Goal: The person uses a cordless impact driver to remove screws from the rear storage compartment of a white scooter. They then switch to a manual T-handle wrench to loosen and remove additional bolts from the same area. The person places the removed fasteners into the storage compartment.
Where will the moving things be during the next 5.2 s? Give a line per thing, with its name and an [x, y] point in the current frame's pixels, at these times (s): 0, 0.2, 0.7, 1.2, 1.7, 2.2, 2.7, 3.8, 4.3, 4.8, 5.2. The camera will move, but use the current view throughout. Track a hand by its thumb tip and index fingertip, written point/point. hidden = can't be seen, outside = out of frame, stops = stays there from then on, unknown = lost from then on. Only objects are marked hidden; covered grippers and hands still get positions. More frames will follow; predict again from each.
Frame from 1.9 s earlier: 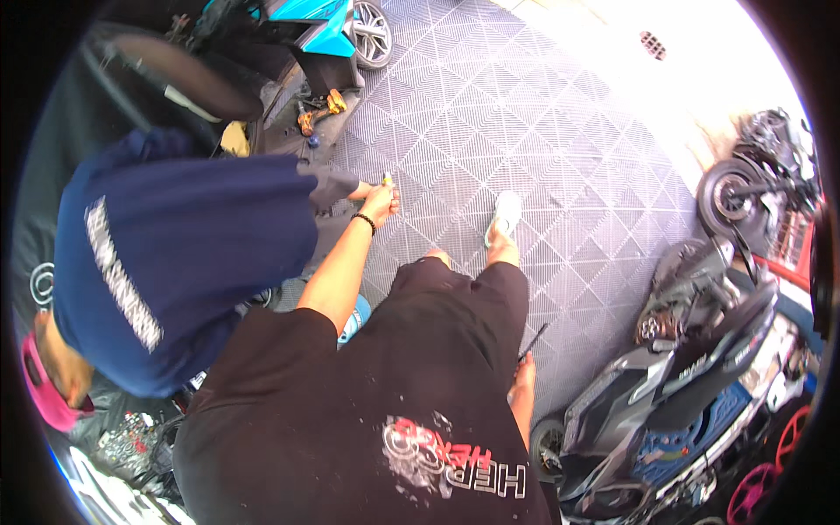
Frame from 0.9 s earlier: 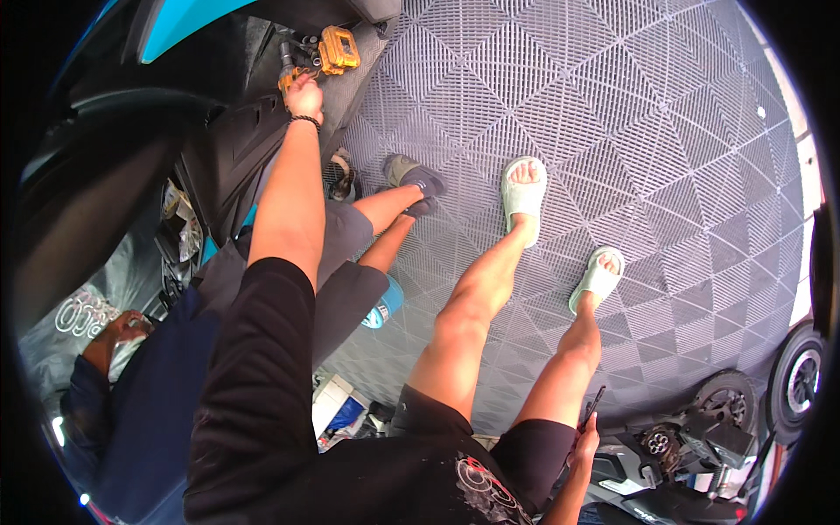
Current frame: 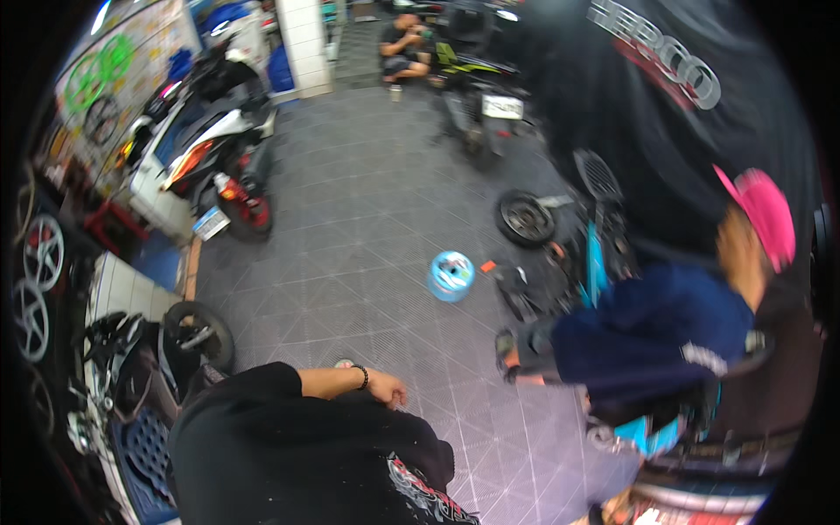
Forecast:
black T-handle wrench: hidden hidden [393, 244] [354, 96] [339, 42] [348, 23] [378, 3] [430, 5] stops
left hand: [394, 412]/[395, 413] [327, 373]/[330, 377] [286, 245]/[283, 257] [284, 183]/[281, 188] [322, 47]/[325, 52] [334, 22]/[341, 25] [377, 1]/[375, 4] [422, 9]/[424, 10] [421, 0]/[425, 1] stops
right hand: [444, 485]/[442, 489] [440, 451]/[447, 453] [387, 238]/[396, 243] [352, 96]/[356, 100] [338, 41]/[338, 44] [349, 21]/[351, 25] [379, 3]/[378, 2] [429, 4]/[431, 5] [427, 5]/[427, 6] outside outside

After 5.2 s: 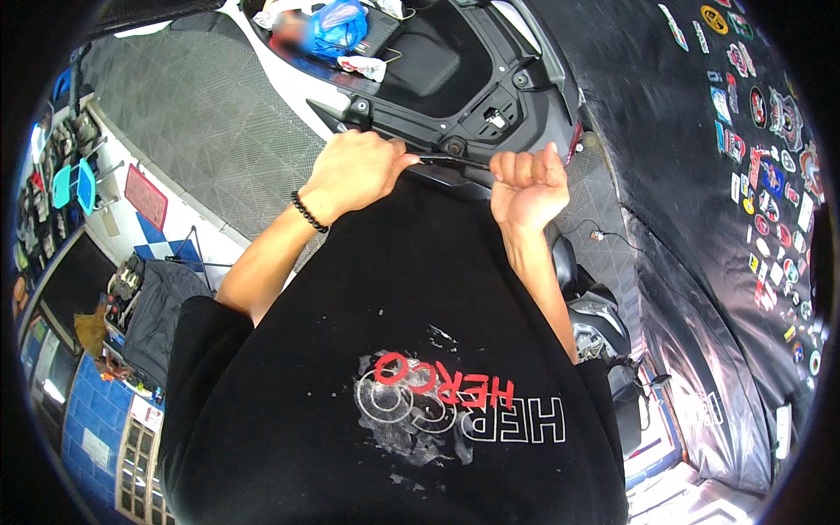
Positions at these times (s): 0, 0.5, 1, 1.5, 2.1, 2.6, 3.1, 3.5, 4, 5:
black T-handle wrench: [457, 161] [456, 159] [451, 159] [452, 161] [450, 154] [431, 155] [452, 160] [465, 160] [463, 161] [456, 159]
left hand: [413, 158]/[391, 159] [411, 166]/[385, 176] [416, 183]/[398, 197] [432, 196]/[437, 216] [479, 185]/[472, 208] [463, 167]/[443, 130] [375, 29]/[372, 72] [376, 40]/[368, 84] [330, 112]/[333, 149] [491, 262]/[473, 259]
right hand: [559, 144]/[541, 184] [536, 111]/[538, 155] [480, 65]/[509, 97] [423, 55]/[461, 65] [357, 88]/[389, 81] [416, 159]/[439, 115] [464, 229]/[463, 224] [516, 229]/[487, 253] [552, 174]/[537, 212] [379, 79]/[419, 68]

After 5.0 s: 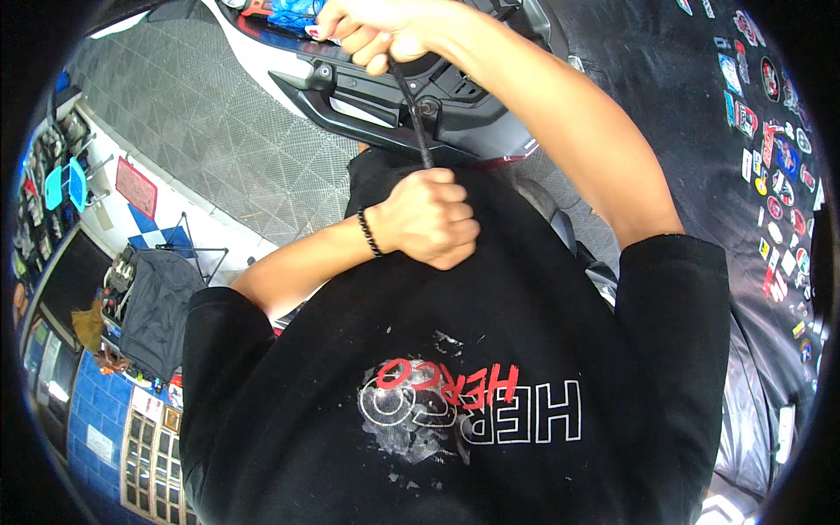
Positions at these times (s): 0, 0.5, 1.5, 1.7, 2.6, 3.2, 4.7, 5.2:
black T-handle wrench: [413, 113] [394, 133] [423, 120] [417, 117] [405, 117] [414, 130] [406, 114] [414, 121]
left hand: [465, 234]/[443, 231] [549, 193]/[559, 174] [389, 99]/[362, 86] [371, 100]/[349, 100] [391, 208]/[393, 174] [456, 271]/[441, 257] outside/[292, 29] [538, 207]/[505, 218]
right hand: [322, 35]/[365, 16] [281, 127]/[308, 130] [539, 146]/[504, 176] [540, 132]/[512, 170] [439, 6]/[481, 37] [338, 17]/[382, 6] [430, 199]/[464, 202] [287, 74]/[321, 51]

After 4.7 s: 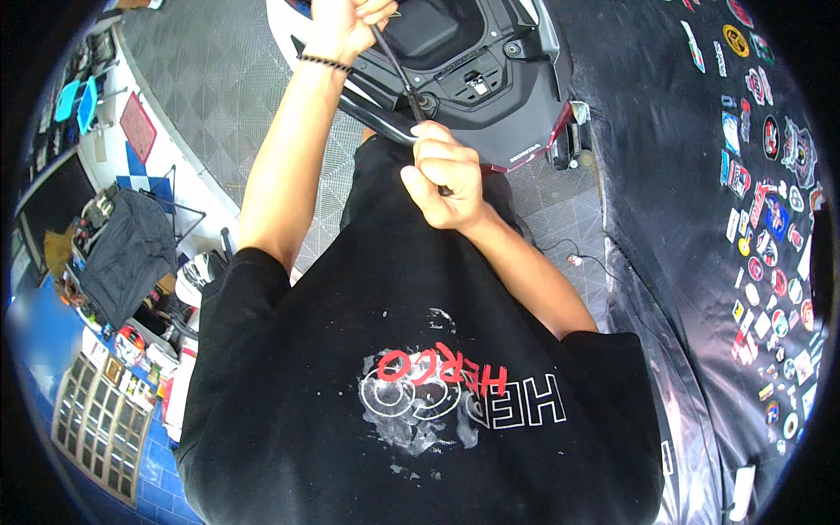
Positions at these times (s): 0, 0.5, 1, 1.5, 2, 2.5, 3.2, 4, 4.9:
black T-handle wrench: [407, 89] [412, 99] [402, 97] [407, 83] [387, 109] [384, 74] [423, 92] [419, 78] hidden
left hand: outside [510, 210]/[475, 213] [284, 62]/[292, 107] [312, 9]/[302, 45] [555, 180]/[567, 160] [555, 123]/[528, 118] [372, 105]/[338, 123] [351, 152]/[387, 95] [588, 100]/[538, 104]
right hand: [406, 171]/[438, 185] [316, 30]/[352, 19] [489, 107]/[504, 147] [475, 111]/[478, 151] [296, 85]/[324, 94] [580, 128]/[619, 120] [537, 45]/[523, 90] outside/[484, 32] [255, 131]/[303, 127]

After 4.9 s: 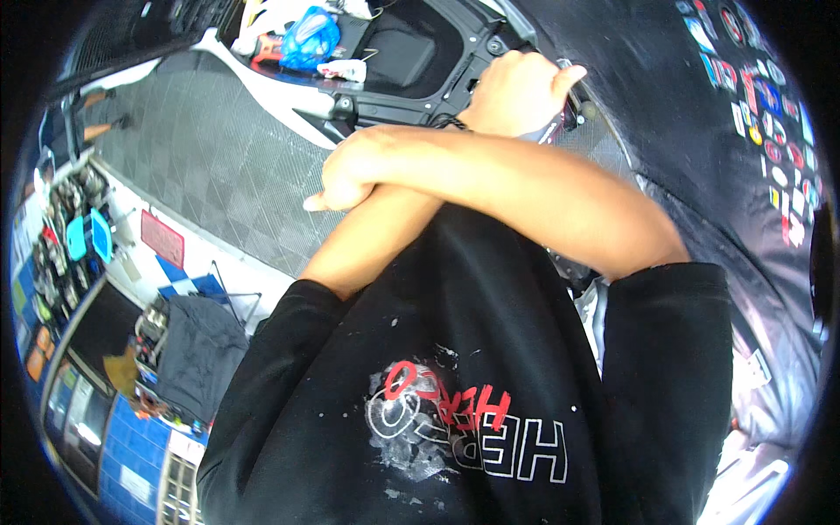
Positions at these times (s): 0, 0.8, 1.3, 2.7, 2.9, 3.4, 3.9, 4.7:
black T-handle wrench: hidden [447, 132] [446, 127] [444, 133] [444, 131] [452, 132] [411, 140] hidden
left hand: [583, 76]/[542, 94] [553, 68]/[510, 74] [320, 96]/[321, 133] [576, 142]/[529, 136] [568, 126]/[525, 132] [335, 118]/[329, 150] [539, 205]/[528, 197] [577, 113]/[528, 130]
right hand: [308, 210]/[347, 191] [390, 148]/[373, 169] [543, 109]/[533, 136] [351, 105]/[322, 104] [355, 102]/[312, 107] [520, 124]/[520, 154] [294, 116]/[332, 123] [386, 136]/[358, 142]

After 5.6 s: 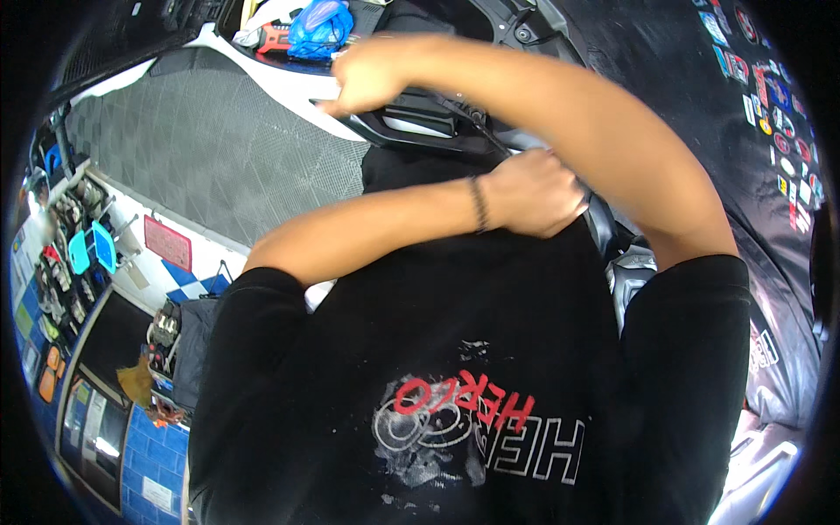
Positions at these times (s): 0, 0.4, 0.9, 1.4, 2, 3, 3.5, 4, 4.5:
black T-handle wrench: [466, 115] [474, 121] [486, 129] [481, 108] [477, 110] [465, 116] [457, 127] [459, 136] [461, 146]
left hand: [574, 216]/[543, 207] [609, 95]/[569, 105] outside/[501, 29] [468, 228]/[446, 214] outside/[481, 28] [492, 139]/[486, 129] [500, 108]/[480, 119] [472, 117]/[474, 109] [475, 130]/[473, 123]
right hand: [318, 110]/[357, 93] [339, 218]/[396, 209] [456, 176]/[440, 183] outside/[479, 19] [432, 204]/[466, 185] [442, 6]/[459, 12] [392, 206]/[393, 195] [425, 38]/[427, 27] [519, 165]/[531, 158]

